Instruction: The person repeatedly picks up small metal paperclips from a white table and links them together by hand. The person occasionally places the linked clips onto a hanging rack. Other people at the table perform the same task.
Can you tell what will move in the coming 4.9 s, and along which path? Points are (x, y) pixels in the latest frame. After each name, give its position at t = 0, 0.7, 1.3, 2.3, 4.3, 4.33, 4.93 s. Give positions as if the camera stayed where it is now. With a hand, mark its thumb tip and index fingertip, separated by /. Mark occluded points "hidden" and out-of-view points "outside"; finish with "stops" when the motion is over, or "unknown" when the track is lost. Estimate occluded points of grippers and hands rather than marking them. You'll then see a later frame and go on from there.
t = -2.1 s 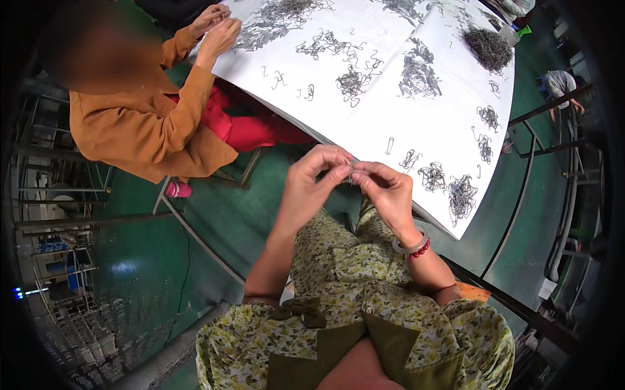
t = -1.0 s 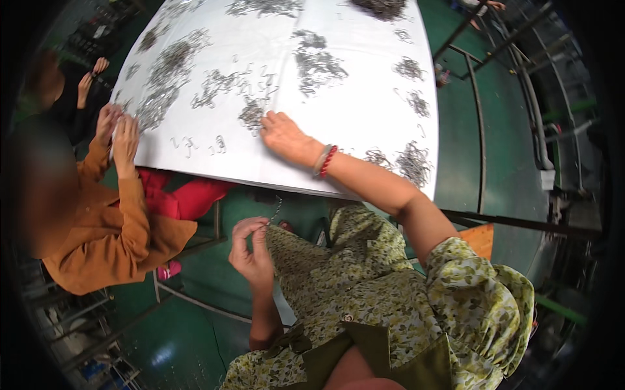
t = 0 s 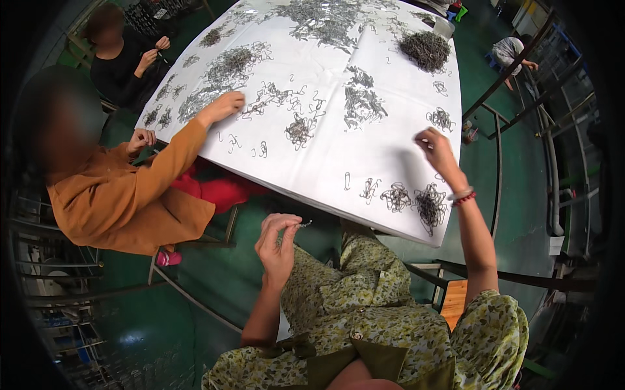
long chain of linked metal clips: (304, 225) (315, 235) (311, 210) (317, 229) (315, 249) (315, 248) (310, 219)
small flat metal clip: hidden (363, 126) (316, 195) hidden hidden hidden hidden
left hand: (295, 223)/(294, 223) (307, 218)/(307, 218) (312, 201)/(310, 197) (298, 147)/(296, 149) (296, 166)/(289, 157) (298, 168)/(292, 159) (310, 226)/(308, 220)
right hand: (417, 142)/(416, 139) (366, 127)/(364, 121) (320, 200)/(317, 188) (322, 233)/(319, 225) (317, 247)/(311, 240) (318, 245)/(312, 239) (317, 219)/(313, 209)

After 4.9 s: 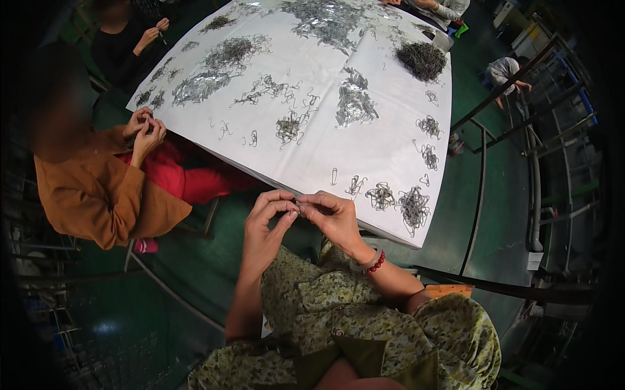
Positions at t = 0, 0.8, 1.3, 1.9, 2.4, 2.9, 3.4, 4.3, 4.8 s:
long chain of linked metal clips: (296, 208) (302, 209) (305, 198) (294, 196) (296, 198) (314, 203) (298, 217) (272, 208) (232, 224)
small flat metal clip: hidden hidden (365, 119) (327, 153) (303, 180) hidden hidden hidden hidden
small wire hook: hidden hidden hidden hidden hidden hidden (283, 140) (271, 153) hidden
left hand: (295, 214)/(294, 208) (288, 208)/(289, 204) (295, 192)/(295, 186) (299, 178)/(298, 170) (299, 186)/(298, 179) (312, 204)/(311, 200) (280, 142)/(278, 144) (268, 169)/(269, 162) (190, 167)/(191, 155)
right hand: (302, 209)/(299, 199) (313, 191)/(307, 178) (368, 122)/(365, 120) (330, 156)/(327, 150) (309, 184)/(308, 176) (317, 196)/(316, 187) (312, 201)/(311, 194) (284, 163)/(281, 150) (260, 134)/(257, 101)

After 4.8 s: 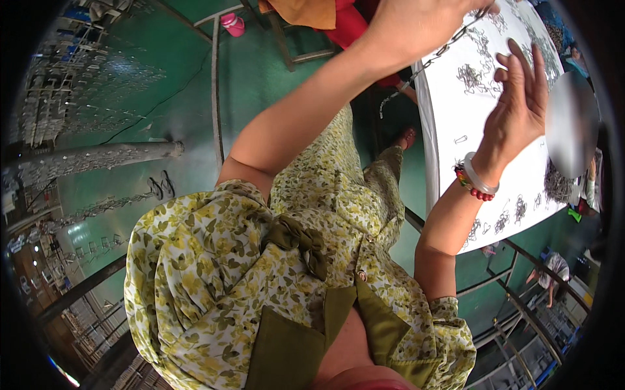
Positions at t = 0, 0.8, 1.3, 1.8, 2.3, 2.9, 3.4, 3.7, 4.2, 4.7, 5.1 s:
long chain of linked metal clips: (430, 60) (79, 128) (50, 259) hidden hidden hidden hidden hidden hidden hidden hidden
right hand: (512, 60)/(529, 48) (393, 74)/(387, 70) (390, 67)/(385, 65) (390, 66)/(384, 64) (393, 68)/(387, 65) (387, 74)/(383, 75) (389, 70)/(385, 60) (499, 120)/(501, 114) (503, 145)/(504, 145) (499, 155)/(500, 154) (494, 170)/(492, 169)

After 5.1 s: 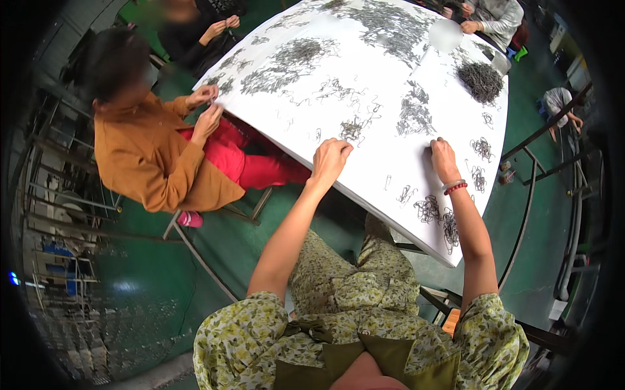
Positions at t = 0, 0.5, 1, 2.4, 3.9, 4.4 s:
short chain of linked metal clips: hidden hidden (398, 184) (357, 182) (360, 200) (364, 207)
left hand: (350, 149)/(346, 147) (351, 141)/(348, 138) (363, 162)/(365, 160) (353, 182)/(351, 179) (356, 202)/(355, 196) (345, 152)/(345, 146)
right hand: (436, 150)/(434, 152) (432, 162)/(431, 161) (401, 179)/(399, 174) (431, 134)/(429, 131) (365, 199)/(364, 194) (367, 209)/(366, 203)

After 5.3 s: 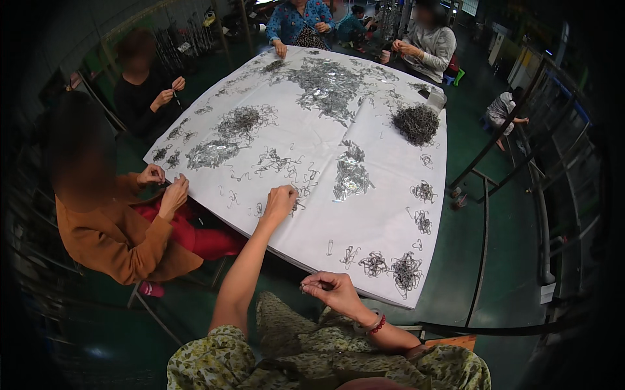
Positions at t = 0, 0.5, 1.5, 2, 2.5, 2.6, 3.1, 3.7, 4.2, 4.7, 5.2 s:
short chain of linked metal clips: (303, 288) (299, 288) (304, 273) (300, 268) (291, 267) (286, 268) (269, 268) (273, 281) (288, 279) (275, 284) (265, 286)
small wire hook: hidden (299, 207) (302, 269) hidden hidden hidden hidden hidden hidden hidden hidden
left hand: (296, 194)/(294, 196) (296, 205)/(293, 203) (301, 276)/(299, 269) (295, 272)/(294, 267) (289, 268)/(286, 264) (285, 267)/(281, 262) (267, 269)/(263, 267) (267, 276)/(266, 274) (279, 279)/(276, 276) (272, 282)/(268, 278) (268, 289)/(265, 284)
right hand: (305, 287)/(303, 282) (301, 287)/(299, 282) (306, 274)/(301, 265) (304, 274)/(299, 259) (362, 198)/(355, 193) (360, 199)/(355, 195) (366, 199)/(362, 195) (364, 203)/(362, 201) (300, 279)/(294, 274) (284, 287)/(281, 280) (275, 288)/(274, 282)

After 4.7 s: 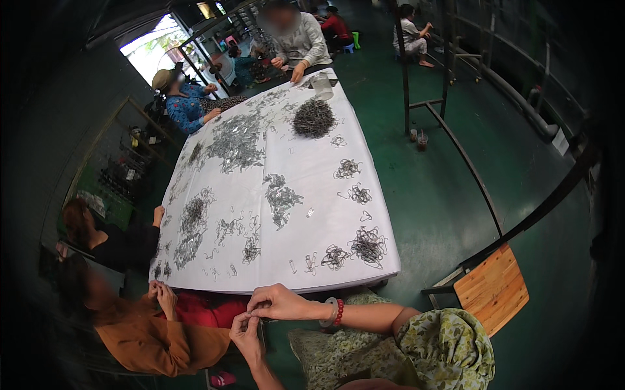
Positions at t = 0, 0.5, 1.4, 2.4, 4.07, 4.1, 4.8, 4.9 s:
short chain of linked metal clips: (253, 315) (250, 320) (285, 326) (274, 326) (287, 330) stops
left hand: (255, 315)/(251, 314) (259, 322)/(255, 319) (268, 260)/(264, 257) (256, 258)/(257, 253) (248, 254)/(249, 252) (248, 255)/(249, 252) (261, 252)/(262, 249) (262, 255)/(265, 252)
right hand: (254, 314)/(251, 310) (251, 318)/(250, 314) (286, 325)/(283, 324) (277, 326)/(273, 324) (291, 330)/(285, 327) stops

